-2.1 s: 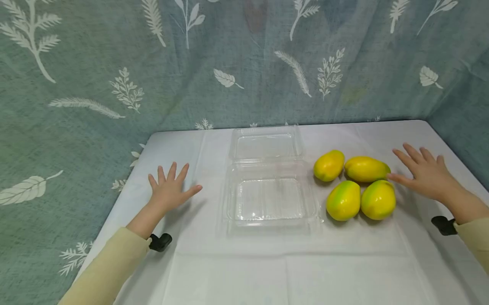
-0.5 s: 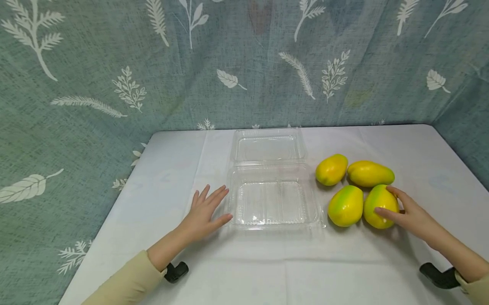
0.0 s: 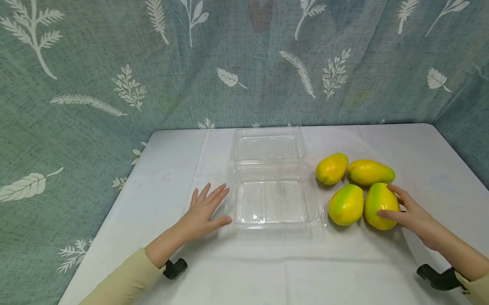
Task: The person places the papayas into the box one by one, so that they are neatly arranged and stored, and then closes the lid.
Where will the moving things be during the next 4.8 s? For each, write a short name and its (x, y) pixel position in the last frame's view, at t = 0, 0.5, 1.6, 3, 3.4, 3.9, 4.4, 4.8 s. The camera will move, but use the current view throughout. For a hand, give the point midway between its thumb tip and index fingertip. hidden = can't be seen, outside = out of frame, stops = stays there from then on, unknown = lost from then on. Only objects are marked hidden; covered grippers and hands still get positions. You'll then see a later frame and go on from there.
yellow-green papaya: (382, 207) (387, 201) (368, 169) (316, 145) (301, 142) (281, 148) (264, 158) (256, 165)
right hand: (373, 197) (379, 191) (360, 164) (306, 144) (292, 142) (273, 148) (256, 158) (248, 166)

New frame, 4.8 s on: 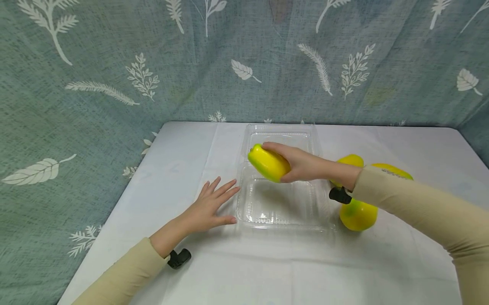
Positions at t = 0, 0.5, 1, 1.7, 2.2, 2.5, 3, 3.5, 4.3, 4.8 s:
yellow-green papaya: (269, 163) (261, 171) (258, 176) (259, 177) stops
right hand: (260, 163) (255, 171) (251, 176) (251, 178) (254, 178) (254, 177) (256, 176) (261, 170) (286, 156) (322, 150)

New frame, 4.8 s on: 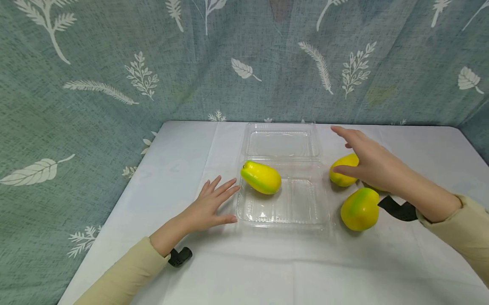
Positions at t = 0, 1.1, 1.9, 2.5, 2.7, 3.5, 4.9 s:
yellow-green papaya: (360, 209) (360, 209) (360, 209) (356, 210) (356, 211) (357, 209) (323, 174)
right hand: (323, 149) (364, 178) (358, 189) (353, 197) (351, 200) (353, 199) (324, 176)

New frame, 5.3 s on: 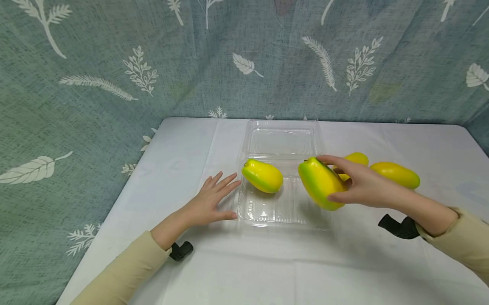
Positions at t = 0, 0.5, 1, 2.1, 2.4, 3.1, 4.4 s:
yellow-green papaya: (322, 183) (305, 183) (285, 190) (262, 199) (259, 203) (259, 204) (262, 205)
right hand: (312, 176) (294, 179) (273, 187) (250, 200) (248, 203) (249, 205) (252, 202)

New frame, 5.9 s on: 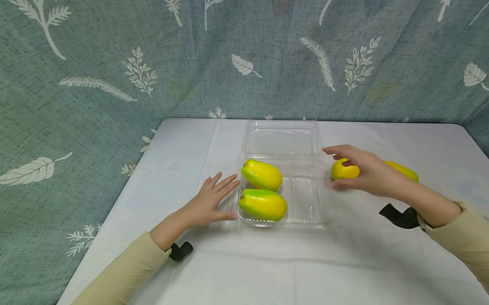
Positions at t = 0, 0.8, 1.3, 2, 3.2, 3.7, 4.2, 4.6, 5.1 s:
yellow papaya: (346, 169) (346, 169) (346, 169) (346, 169) (344, 170) (344, 170) (343, 170) (344, 167) (345, 159)
right hand: (317, 168) (348, 148) (341, 149) (337, 149) (333, 158) (331, 160) (330, 161) (331, 158) (332, 150)

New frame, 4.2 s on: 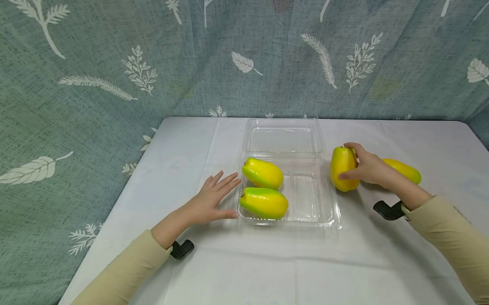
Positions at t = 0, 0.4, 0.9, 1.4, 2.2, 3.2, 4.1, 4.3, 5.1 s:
yellow papaya: (345, 169) (345, 165) (347, 157) (345, 152) (329, 150) (310, 163) (300, 176) stops
right hand: (332, 159) (332, 156) (333, 149) (331, 143) (318, 143) (298, 161) (288, 173) stops

